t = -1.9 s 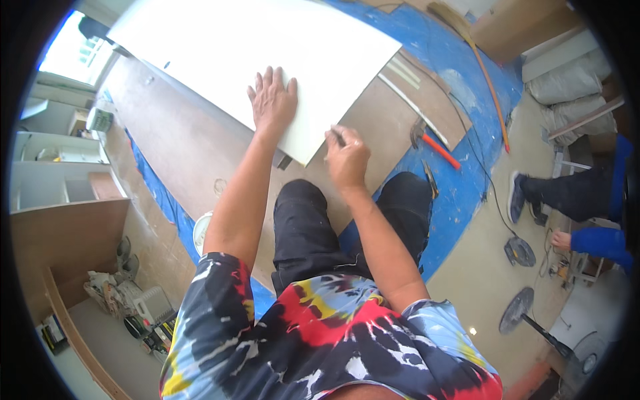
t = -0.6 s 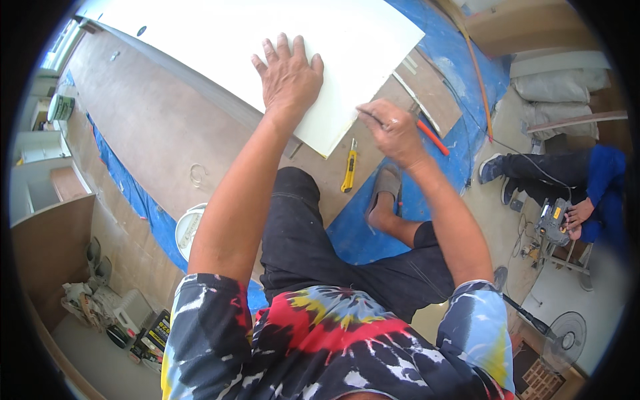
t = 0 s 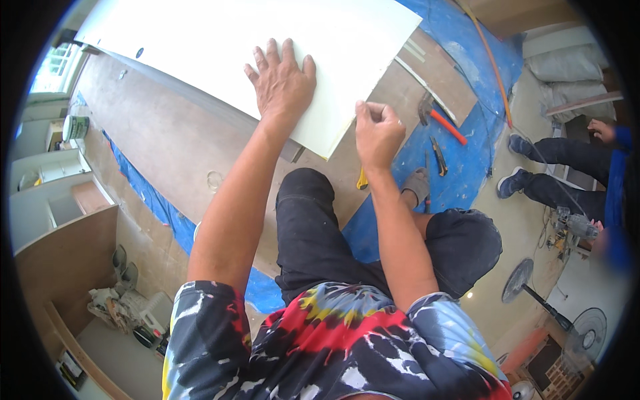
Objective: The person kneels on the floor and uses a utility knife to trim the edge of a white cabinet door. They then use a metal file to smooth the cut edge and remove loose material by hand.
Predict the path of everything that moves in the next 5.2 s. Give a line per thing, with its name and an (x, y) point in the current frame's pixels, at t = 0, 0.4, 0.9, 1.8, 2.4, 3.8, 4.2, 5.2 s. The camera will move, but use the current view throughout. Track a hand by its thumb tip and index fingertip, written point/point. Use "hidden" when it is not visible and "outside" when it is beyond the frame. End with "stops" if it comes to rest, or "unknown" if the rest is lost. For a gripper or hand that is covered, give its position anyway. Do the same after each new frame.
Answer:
small thin metal file: (372, 113) (368, 119) (355, 139) (375, 106) (372, 111) (370, 107) (384, 86) hidden
right hand: (353, 115)/(358, 120) (350, 117)/(354, 125) (349, 117)/(353, 123) (358, 104)/(361, 114) (356, 110)/(360, 118) (366, 96)/(368, 104) (372, 69)/(372, 77) (432, 149)/(436, 148)

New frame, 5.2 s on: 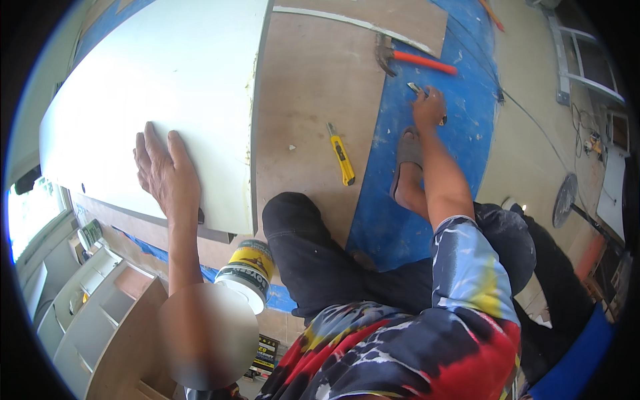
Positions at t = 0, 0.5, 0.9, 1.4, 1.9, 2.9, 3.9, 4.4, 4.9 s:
yellow utility knife: (342, 157) (342, 157) (332, 119) (307, 9) outside hidden (304, 235) outside outside
right hand: (420, 93)/(425, 90) (351, 126)/(359, 117) (327, 102)/(330, 97) outside outside (255, 154)/(259, 154) (260, 228)/(252, 226) outside outside

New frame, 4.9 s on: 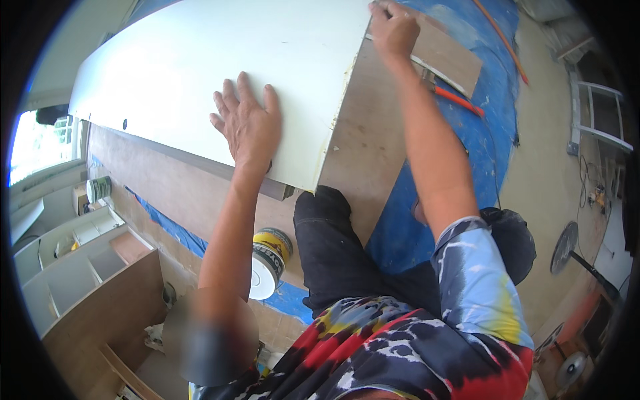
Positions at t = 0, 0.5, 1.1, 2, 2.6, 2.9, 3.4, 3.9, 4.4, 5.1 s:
yellow utility knife: (386, 15) hidden hidden (451, 192) (418, 163) (426, 193) (359, 182) (345, 178) (348, 179) (354, 177)
left hand: (267, 90)/(237, 78) (263, 90)/(234, 78) (265, 87)/(237, 75) (354, 244)/(346, 231) (337, 182)/(301, 177) (358, 185)/(318, 180) (234, 147)/(207, 158) (243, 120)/(208, 142) stops
right hand: (369, 5)/(375, 11) (355, 41)/(359, 44) (330, 128)/(330, 123) (452, 156)/(453, 161) (403, 123)/(405, 130) (410, 145)/(405, 159) (362, 192)/(367, 182) (346, 185)/(363, 178) (349, 187)/(363, 181) (358, 189)/(369, 186)

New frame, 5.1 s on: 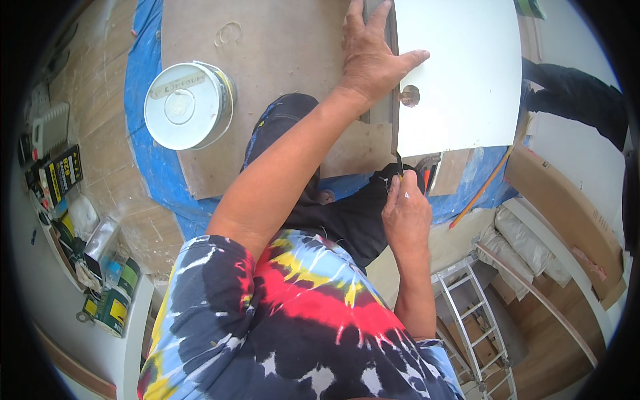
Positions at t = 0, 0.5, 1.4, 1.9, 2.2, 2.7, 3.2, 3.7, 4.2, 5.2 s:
yellow utility knife: (401, 172) (399, 167) (394, 183) (401, 168) (400, 168) (396, 167) (397, 178) (400, 177) (399, 176) (396, 170)
right hand: (392, 179)/(400, 188) (391, 172)/(400, 181) (394, 190)/(399, 186) (397, 174)/(403, 174) (394, 174)/(403, 180) (388, 170)/(396, 176) (388, 181)/(395, 176) (393, 178)/(399, 175) (391, 178)/(398, 172) (387, 170)/(393, 173)

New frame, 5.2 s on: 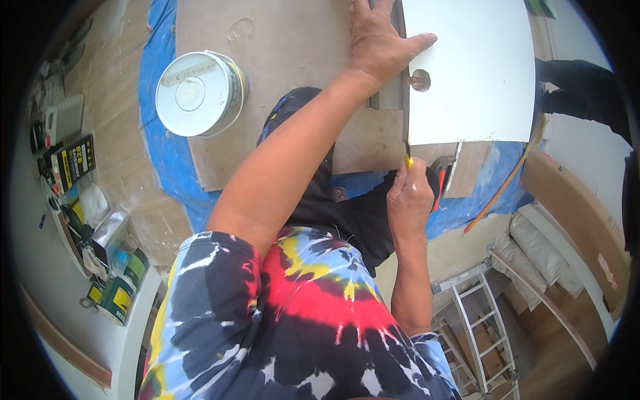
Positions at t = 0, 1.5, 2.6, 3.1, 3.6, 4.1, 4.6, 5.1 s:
yellow utility knife: (409, 162) (402, 194) hidden hidden (418, 202) (418, 202) (407, 204) (408, 194)
left hand: (431, 35)/outside (353, 108)/(359, 105) (316, 112)/(323, 122) (375, 61)/(367, 56) (505, 128)/(521, 118) (510, 131)/(514, 127) (511, 135)/(521, 135) (526, 101)/(519, 85)
right hand: (399, 162)/(406, 166) (386, 194)/(392, 196) (505, 127)/(506, 124) (507, 124)/(501, 120) (397, 200)/(397, 200) (394, 203)/(393, 204) (367, 207)/(373, 209) (376, 195)/(379, 200)

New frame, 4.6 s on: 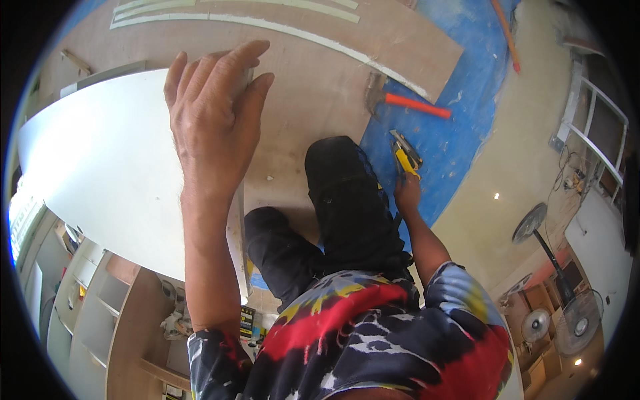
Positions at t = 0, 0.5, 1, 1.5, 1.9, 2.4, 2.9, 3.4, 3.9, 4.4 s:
yellow utility knife: (405, 163) (394, 157) (289, 35) outside outside (211, 9) (209, 15) (208, 12) outside (216, 10)
left hand: (264, 77)/(262, 44) (187, 32)/(176, 37) (177, 36)/(182, 49) (180, 45)/(182, 51) (175, 48)/(180, 51) stops
right hand: (397, 178)/(404, 172) (392, 162)/(400, 159) (353, 105)/(341, 95) (314, 67)/(300, 80) (289, 86)/(296, 89) (280, 87)/(291, 98) (271, 91)/(283, 105) (275, 87)/(286, 102) (283, 78)/(292, 89) (276, 89)/(291, 100)

